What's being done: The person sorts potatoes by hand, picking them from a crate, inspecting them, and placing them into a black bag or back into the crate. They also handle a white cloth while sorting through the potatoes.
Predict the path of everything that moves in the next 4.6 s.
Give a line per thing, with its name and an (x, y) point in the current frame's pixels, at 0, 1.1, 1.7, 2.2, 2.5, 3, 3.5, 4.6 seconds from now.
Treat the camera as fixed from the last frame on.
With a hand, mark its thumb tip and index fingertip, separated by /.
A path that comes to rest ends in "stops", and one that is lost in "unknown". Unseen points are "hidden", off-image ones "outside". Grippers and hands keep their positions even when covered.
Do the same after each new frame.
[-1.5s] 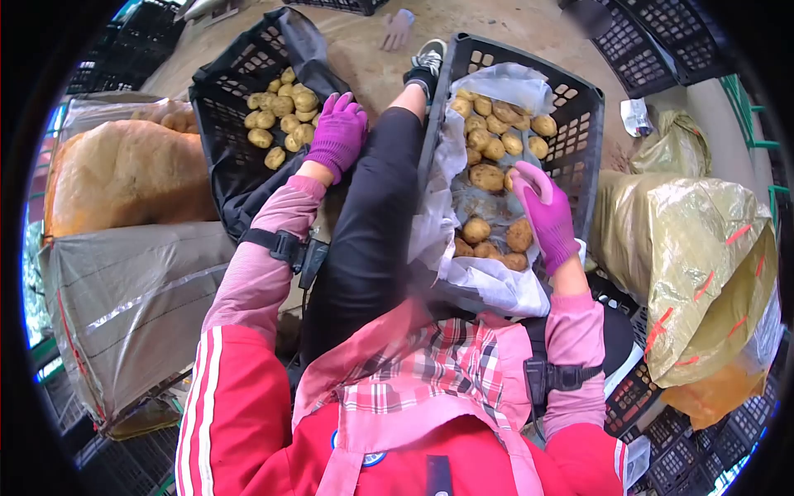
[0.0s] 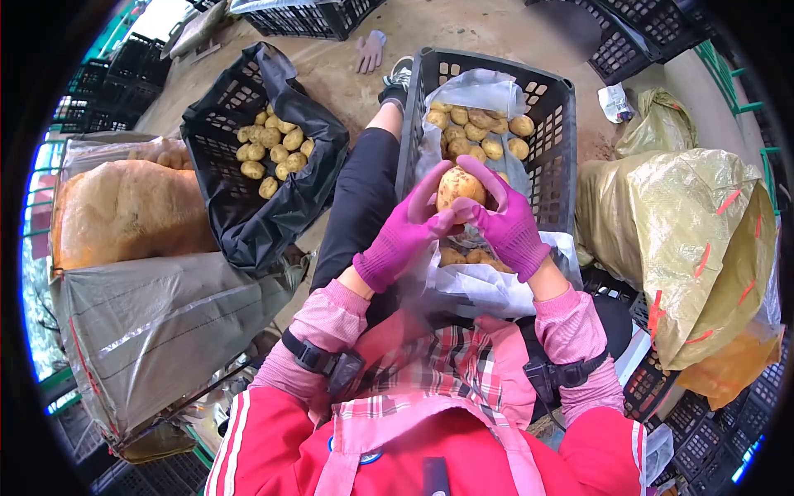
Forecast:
large oval potato: hidden (466, 169) (428, 184) (410, 172) (397, 169) (228, 174) (268, 183) (268, 183)
round yellow potato: hidden hidden hidden (484, 177) (451, 170) (256, 157) hidden hidden
large brown potato: (507, 238) (507, 238) (507, 238) (507, 238) (507, 238) (507, 238) (504, 243) (407, 164)
left hand: (454, 212)/(451, 169) (417, 161)/(420, 150) (382, 142)/(436, 146) (390, 159)/(431, 148) (366, 150)/(424, 139) (210, 175)/(248, 154) (392, 160)/(419, 148) (407, 176)/(383, 133)
right hand: (461, 200)/(463, 164) (456, 176)/(460, 164) (478, 202)/(490, 186) (508, 189)/(480, 143) (481, 179)/(469, 155) (495, 228)/(493, 212) (507, 255)/(503, 234) (462, 178)/(458, 175)

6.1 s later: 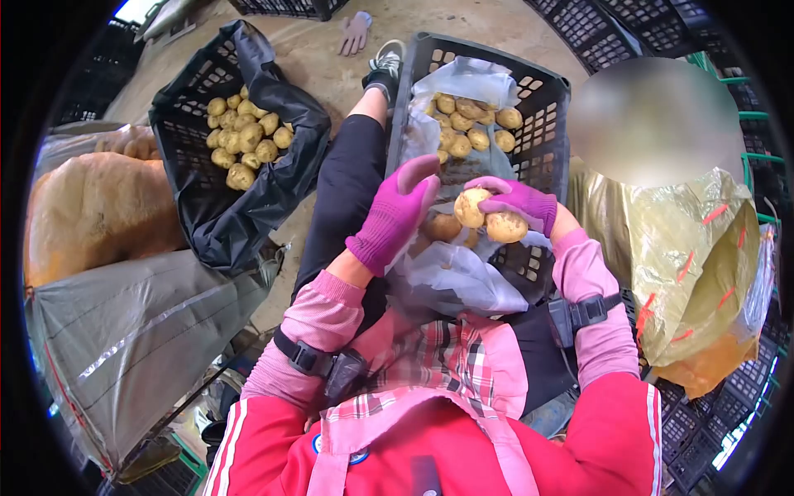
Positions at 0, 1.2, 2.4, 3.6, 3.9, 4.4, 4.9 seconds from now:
pale yellow potato: (473, 207) (502, 209) (750, 407) hidden hidden hidden hidden
dirt-patched potato: (505, 226) (449, 186) (500, 312) (224, 166) hidden hidden hidden
long knobbly potato: hidden hidden hidden (438, 211) (438, 211) (438, 197) (718, 269)
left hand: (437, 180)/(436, 161) (465, 207)/(455, 157) (490, 281)/(531, 284) (235, 171)/(211, 156) (336, 144)/(352, 115) (408, 156)/(419, 144) (415, 169)/(425, 153)
right hand: (482, 209)/(466, 193) (526, 221)/(502, 159) unknown

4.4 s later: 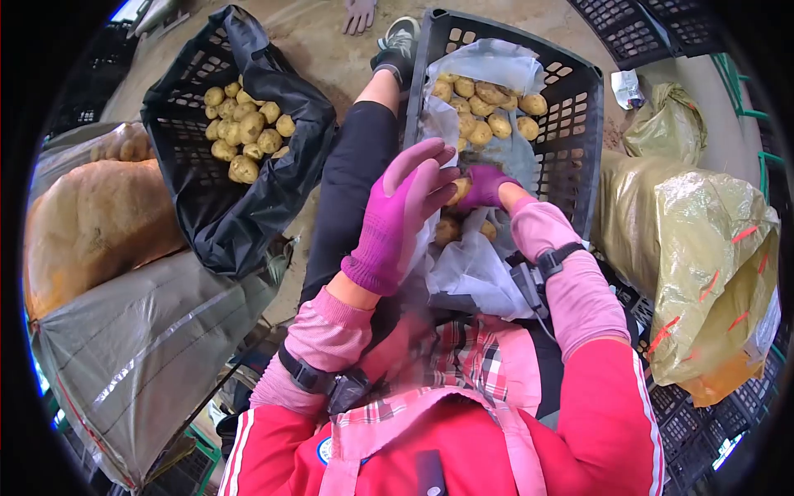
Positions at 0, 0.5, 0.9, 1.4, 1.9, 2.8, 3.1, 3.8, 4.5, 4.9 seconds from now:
long knobbly potato: (457, 190) (746, 320) hidden hidden hidden hidden hidden hidden hidden hidden
round brownish potato: hidden hidden hidden hidden (482, 205) (453, 216) (464, 274) (350, 234) hidden hidden
oval yellow potato: hidden hidden hidden hidden hidden (510, 205) (527, 226) (349, 137) hidden hidden
left hand: (428, 162)/(440, 144) (436, 176)/(446, 153) (440, 178)/(442, 152) (431, 167)/(429, 146) (435, 174)/(445, 167) (446, 190)/(461, 172) (482, 222)/(493, 209) (309, 177)/(361, 145) (302, 135)/(367, 99) (321, 135)/(389, 103)
right hand: (463, 206)/(463, 184) (753, 343)/(744, 288) unknown

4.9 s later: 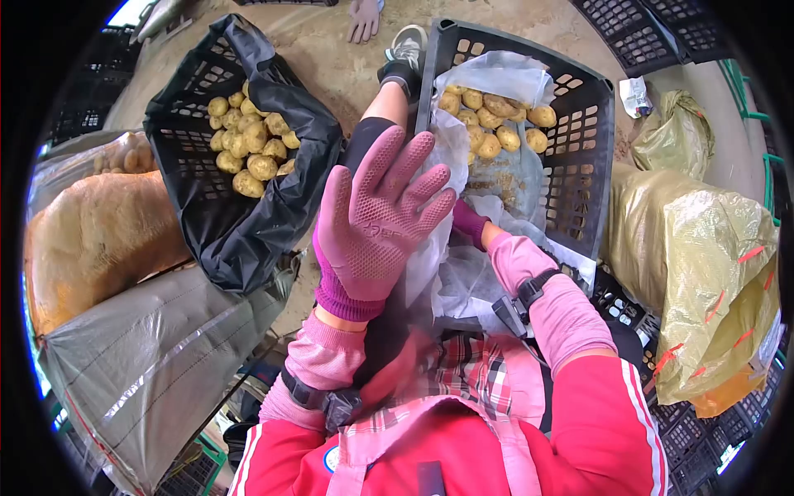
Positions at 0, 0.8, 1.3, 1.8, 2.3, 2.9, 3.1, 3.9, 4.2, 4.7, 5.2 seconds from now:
smooth oval potato: hidden (452, 268) (468, 237) (506, 241) (501, 227) (498, 230) (481, 219) (530, 226) (532, 227) (525, 219) (503, 246)
blotchy potato: hidden hidden (506, 258) (546, 294) (540, 284) (540, 276) (545, 258) (474, 223) (480, 226) (463, 218) (453, 229)
left hand: (326, 167)/(396, 130) (345, 162)/(409, 131) (363, 168)/(416, 139) (504, 273)/(500, 206) (501, 264)/(493, 191) (509, 273)/(494, 192) (498, 255)/(487, 187) (455, 225)/(488, 190) (470, 232)/(498, 206) (436, 225)/(474, 185) (407, 230)/(476, 187)
right hand: (427, 222)/(422, 212) (442, 267)/(427, 249) (475, 242)/(457, 222) (549, 244)/(521, 202) (530, 241)/(521, 198) (551, 227)/(530, 202) (568, 225)/(537, 196) (536, 232)/(540, 191) (544, 228)/(546, 193) (543, 235)/(552, 183) (543, 259)/(525, 181)

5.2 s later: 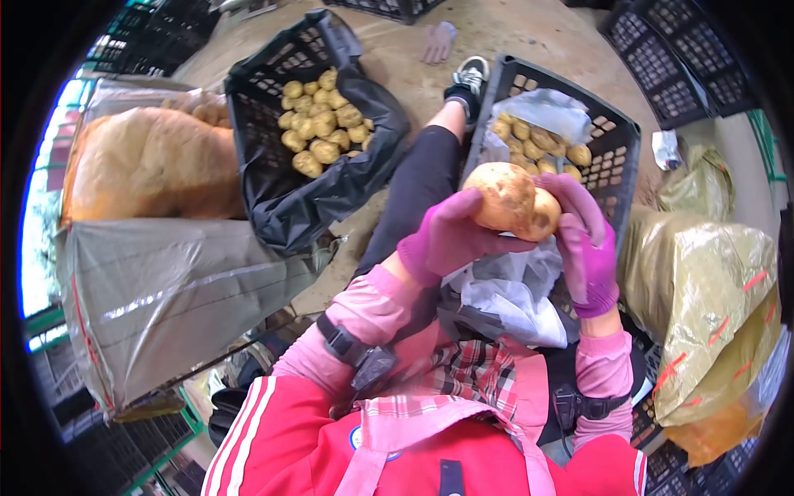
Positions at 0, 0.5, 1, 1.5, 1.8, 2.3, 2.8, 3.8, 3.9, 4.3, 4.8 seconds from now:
blotchy potato: (500, 196) (302, 137) hidden hidden hidden hidden hidden hidden hidden hidden hidden
small speckled potato: hidden hidden hidden (521, 211) (535, 235) (539, 210) hidden hidden hidden hidden hidden
round tan potato: hidden hidden hidden hidden hidden hidden hidden (523, 188) (520, 198) (498, 206) (461, 347)
oval yellow potato: hidden hidden hidden hidden hidden hidden hidden (547, 195) (559, 207) (587, 213) (502, 271)
left hand: (470, 182)/(519, 175) (303, 150)/(300, 130) (402, 149)/(408, 136) (422, 162)/(429, 142) (511, 206)/(513, 200) (528, 211)/(526, 186) (335, 133)/(362, 123) (502, 185)/(513, 171) (514, 193)/(528, 178) (520, 212)/(519, 189) (474, 303)/(515, 280)
right hand: (565, 220)/(556, 172) (539, 229)/(539, 200) (478, 240)/(487, 217) (512, 234)/(518, 199) (518, 266)/(543, 201) (549, 232)/(558, 188) (526, 209)/(535, 188) (513, 215)/(537, 166) (522, 230)/(548, 178) (619, 235)/(595, 183) (543, 250)/(539, 220)

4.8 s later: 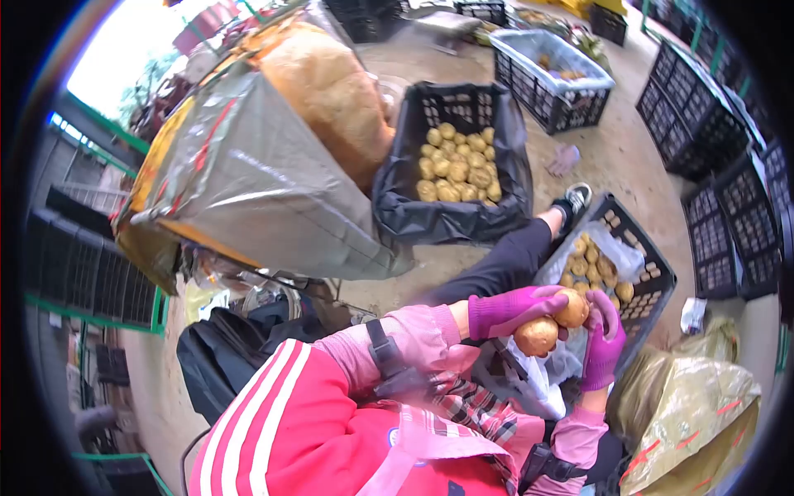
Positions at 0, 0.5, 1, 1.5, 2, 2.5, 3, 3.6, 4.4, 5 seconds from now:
round tan potato: (536, 335) (176, 138) (94, 205) hidden hidden hidden hidden hidden hidden hidden
oval yellow potato: (569, 308) (153, 127) hidden hidden hidden hidden hidden hidden hidden hidden
large speckled potato: hidden hidden hidden hidden hidden hidden (602, 299) (582, 279) (478, 201) hidden
blemished yellow potato: hidden hidden hidden hidden hidden hidden hidden (609, 298) (451, 178) hidden
left hand: (569, 294)/(580, 309) (142, 138)/(175, 109) (67, 204)/(71, 187) (450, 250)/(464, 199) (572, 281)/(581, 273) (577, 288)/(585, 283) (577, 278)/(578, 288) (572, 289)/(585, 252) (457, 177)/(469, 162) (546, 232)/(558, 231)
right hand: (592, 312)/(595, 296) (575, 316)/(579, 305) (569, 334)/(571, 328) (549, 340)/(557, 331) (557, 289)/(571, 279) (553, 337)/(562, 326) (594, 309)/(590, 291) (618, 306)/(620, 281) (591, 317)/(602, 291) (569, 325)/(580, 308)

